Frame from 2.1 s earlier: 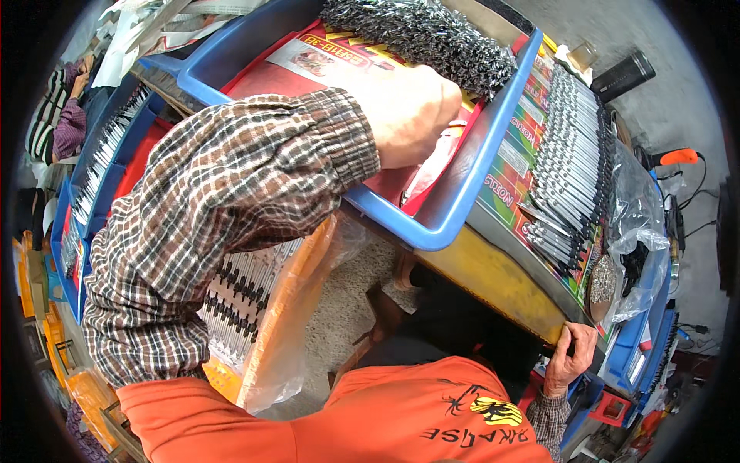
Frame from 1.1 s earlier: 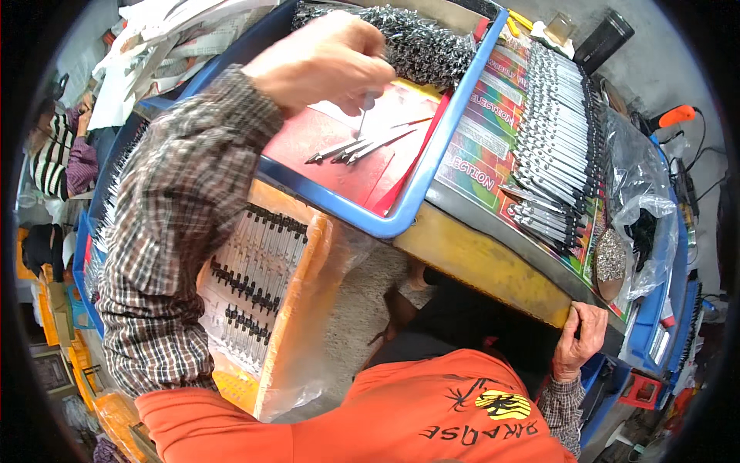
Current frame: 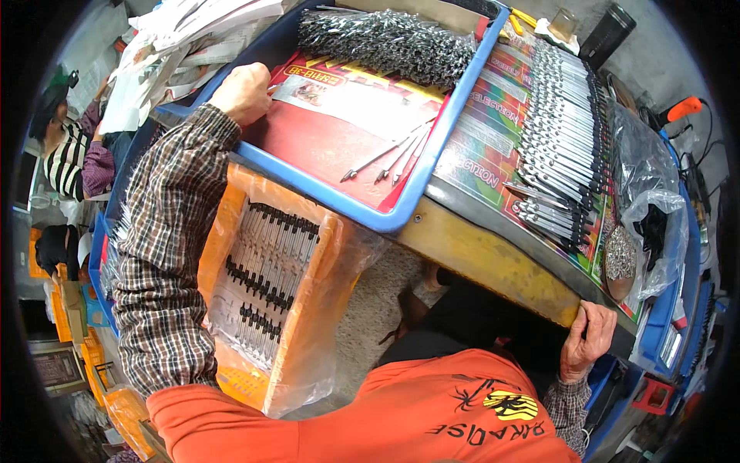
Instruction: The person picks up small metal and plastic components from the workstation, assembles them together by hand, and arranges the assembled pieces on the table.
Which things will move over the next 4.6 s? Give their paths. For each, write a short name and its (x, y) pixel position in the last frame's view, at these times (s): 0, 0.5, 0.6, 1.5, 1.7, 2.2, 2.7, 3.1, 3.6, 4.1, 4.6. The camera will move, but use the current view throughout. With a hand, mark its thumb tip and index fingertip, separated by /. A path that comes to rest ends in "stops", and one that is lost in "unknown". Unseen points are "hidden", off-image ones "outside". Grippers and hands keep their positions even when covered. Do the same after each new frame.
blue plastic tray with red liner and metal parts: (353, 102) (361, 104) (365, 102) (367, 61) stops
silver metal compass leg: (273, 89) (288, 86) (291, 84) (344, 60) (380, 96) (567, 276) (573, 297) (578, 304) (572, 311) (566, 316) (579, 324)
silver metal compass leg: hidden hidden hidden hidden hidden hidden hidden hidden (661, 303) (660, 305) (667, 342)
left hand: (263, 97)/(256, 94) (275, 100)/(266, 92) (282, 98)/(271, 86) (338, 67)/(338, 69) (369, 106)/(382, 90) (565, 280)/(563, 276) (565, 303)/(571, 299) (570, 308)/(576, 305) (564, 314)/(571, 312) (558, 321)/(564, 318) (573, 330)/(574, 324)
right hand: (584, 309)/(587, 300) (587, 308)/(588, 301) (589, 309)/(589, 303) (580, 308)/(583, 301) (568, 311)/(575, 306) (635, 350)/(642, 350) (665, 317)/(665, 311) (656, 310)/(659, 296) (657, 306)/(661, 297) (657, 308)/(662, 305) (667, 338)/(667, 337)

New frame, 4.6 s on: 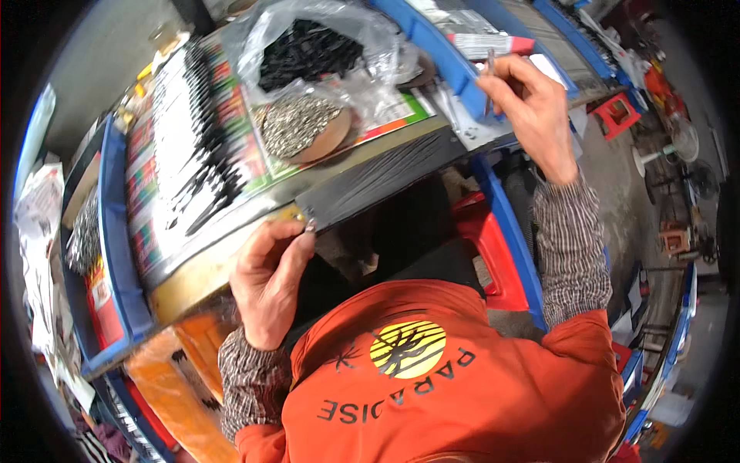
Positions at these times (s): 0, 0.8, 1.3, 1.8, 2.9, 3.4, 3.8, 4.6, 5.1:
silver metal compass leg: (310, 226) (323, 244) (322, 242) (319, 240) (318, 233) (303, 229) (305, 227) (303, 257) (331, 269)
silver metal compass leg: (489, 83) (336, 251) (333, 246) (330, 241) (322, 236) (306, 232) (309, 229) (307, 260) (334, 272)
black plastic compass head: hidden hidden hidden hidden hidden hidden hidden (350, 168) (354, 241)
left hand: (307, 237)/(305, 232) (323, 249)/(326, 240) (322, 250)/(325, 241) (321, 248)/(325, 241) (321, 242)/(312, 229) (303, 243)/(296, 233) (310, 240)/(298, 230) (307, 264)/(298, 255) (328, 279)/(325, 269)
right hand: (478, 80)/(484, 79) (336, 267)/(312, 220) (334, 268)/(311, 220) (333, 268)/(311, 221) (339, 217)/(330, 207) (347, 66)/(359, 66) (354, 67)/(366, 63) (350, 176)/(337, 163) (356, 241)/(346, 234)

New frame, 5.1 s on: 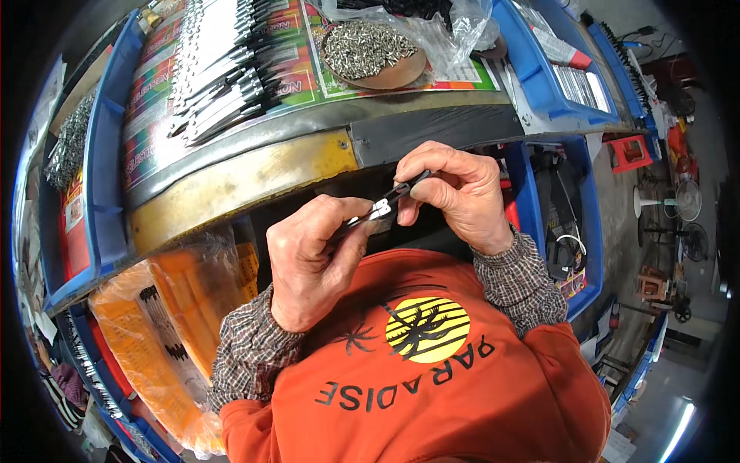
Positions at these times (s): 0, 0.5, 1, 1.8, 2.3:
silver metal compass leg: (368, 213) (373, 224) (379, 235) (371, 243) (378, 254)
silver metal compass leg: (371, 218) (376, 227) (382, 238) (373, 246) (380, 256)
black plastic compass head: (406, 186) (390, 212) (396, 222) (388, 233) (393, 248)
left hand: (361, 225)/(362, 212) (367, 230)/(369, 217) (371, 241)/(377, 229) (366, 249)/(366, 237) (374, 261)/(374, 250)
right hand: (409, 187)/(399, 177) (404, 197)/(389, 194) (402, 221)/(387, 209) (390, 239)/(380, 222) (392, 252)/(386, 242)

